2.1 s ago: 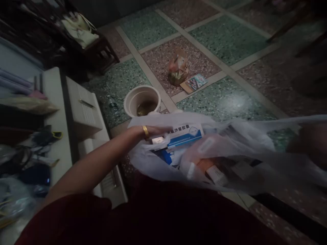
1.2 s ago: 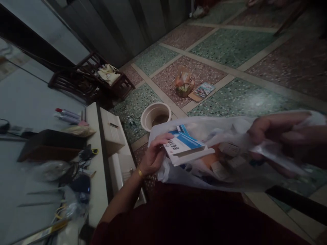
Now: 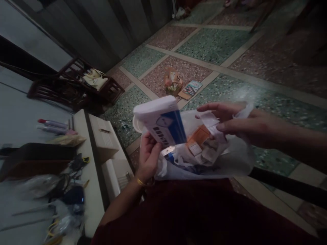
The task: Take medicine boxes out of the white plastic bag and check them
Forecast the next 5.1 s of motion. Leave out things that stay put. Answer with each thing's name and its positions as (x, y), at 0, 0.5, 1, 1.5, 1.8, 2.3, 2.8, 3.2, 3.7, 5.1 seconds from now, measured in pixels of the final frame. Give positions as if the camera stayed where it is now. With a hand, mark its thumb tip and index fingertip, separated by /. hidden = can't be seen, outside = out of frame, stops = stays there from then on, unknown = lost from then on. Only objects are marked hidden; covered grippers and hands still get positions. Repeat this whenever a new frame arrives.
large white plastic bag: (204, 153) (189, 139) (189, 140) (192, 140) (193, 140) (193, 144) (194, 142) (194, 142) (193, 143) (186, 142)
blue and white capsule box with bold black text: (162, 124) (208, 147) (209, 134) (204, 130) (204, 130) (204, 123) (201, 127) (205, 119) (198, 125) (198, 125)
translucent bag holding an orange box: (205, 142) (209, 128) (211, 136) (211, 132) (212, 130) (207, 126) (208, 125) (208, 123) (203, 131) (203, 113)
left hand: (162, 142)/(158, 131) (190, 147)/(197, 139) (204, 135)/(204, 125) (185, 163)/(184, 154) (185, 151)/(185, 156) (196, 138)/(192, 143) (185, 148)/(183, 141) (191, 121)/(192, 122) (189, 142)/(192, 144) (183, 91)/(179, 99)
right hand: (214, 130)/(196, 112) (218, 117)/(204, 106) (217, 117)/(205, 109) (234, 95)/(223, 96) (233, 94)/(226, 93) (218, 112)/(212, 109) (230, 96)/(220, 94) (229, 100)/(218, 98) (221, 103)/(218, 96) (257, 79)/(247, 76)

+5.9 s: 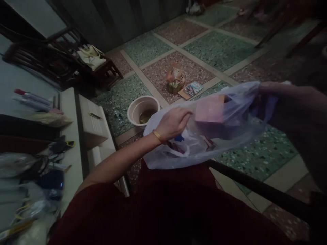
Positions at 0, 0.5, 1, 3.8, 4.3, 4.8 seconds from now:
large white plastic bag: (197, 136) (198, 132) (199, 128) hidden hidden (195, 138)
translucent bag holding an orange box: (222, 112) (214, 112) (207, 112) hidden hidden (211, 110)
left hand: (191, 117)/(194, 115) (177, 120)/(181, 122) (178, 126)/(176, 124) (191, 143)/(187, 140) unknown

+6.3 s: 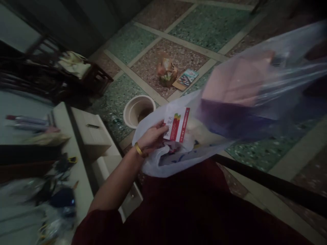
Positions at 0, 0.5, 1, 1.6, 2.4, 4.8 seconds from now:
red and white medicine box: (177, 125) (177, 139) (175, 132) (190, 110) (185, 116) (194, 135)
translucent bag holding an orange box: hidden hidden (217, 132) (215, 135) (202, 139) hidden
left hand: (172, 126)/(174, 121) (170, 139)/(173, 133) (160, 131)/(169, 121) (163, 128)/(170, 113) (164, 129)/(170, 116) (158, 143)/(162, 140)

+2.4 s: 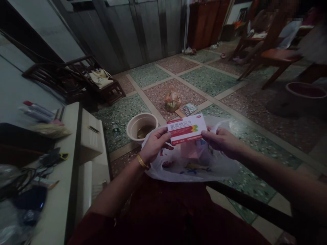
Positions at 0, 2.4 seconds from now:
red and white medicine box: (187, 129) (190, 151)
left hand: (173, 133)/(176, 128) (159, 151)/(163, 150)

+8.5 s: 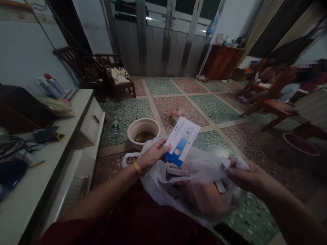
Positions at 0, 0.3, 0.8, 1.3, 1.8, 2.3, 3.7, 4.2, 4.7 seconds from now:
large white plastic bag: (189, 184) (190, 187) (192, 182) (191, 180) (194, 172) (191, 166) (202, 165) (205, 163) (206, 161)
white medicine box with blue stripe and pill picture: (181, 141) (213, 149) (217, 148) (212, 156) (207, 174) (202, 161) (217, 155) hidden hidden
translucent bag holding an orange box: (209, 192) hidden hidden hidden hidden hidden hidden (228, 160) (225, 160)
small white plastic bag with red print: (141, 158) (141, 158) (141, 158) (141, 158) (141, 158) (141, 158) (141, 158) (141, 158) (166, 146)
left hand: (174, 146)/(174, 143) (197, 150)/(200, 147) (198, 150)/(197, 147) (197, 156)/(196, 153) (206, 169)/(192, 171) (195, 152)/(192, 145) (209, 144)/(216, 134) (194, 158)/(193, 159) (177, 150)/(178, 151)
right hand: (226, 170)/(225, 172) (211, 161)/(208, 164) (214, 158)/(206, 155) (229, 146)/(219, 140) (221, 153)/(212, 149) (222, 148)/(214, 140) (241, 152)/(235, 149) (250, 148)/(247, 145) (249, 155)/(247, 148)

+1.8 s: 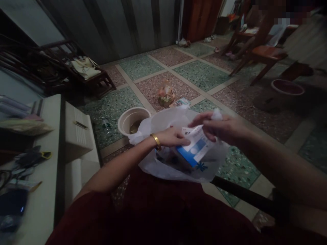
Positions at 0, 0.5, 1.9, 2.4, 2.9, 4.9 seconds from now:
large white plastic bag: (179, 150) (177, 145) (187, 140) (192, 137) (191, 134) (196, 136)
white medicine box with blue stripe and pill picture: (195, 146) (190, 135) (199, 127) hidden hidden hidden
small white plastic bag with red print: (143, 133) (143, 133) (143, 133) (143, 133) (152, 132) (178, 141)
left hand: (193, 142)/(181, 147) (180, 129)/(178, 122) (189, 118)/(194, 104) (182, 134)/(183, 135) (167, 131)/(169, 132) (164, 120)/(156, 102)
right hand: (201, 124)/(194, 121) (203, 118)/(196, 111) (221, 116)/(216, 114) (231, 108)/(228, 106) (232, 115)/(229, 109) (223, 114)/(226, 111)

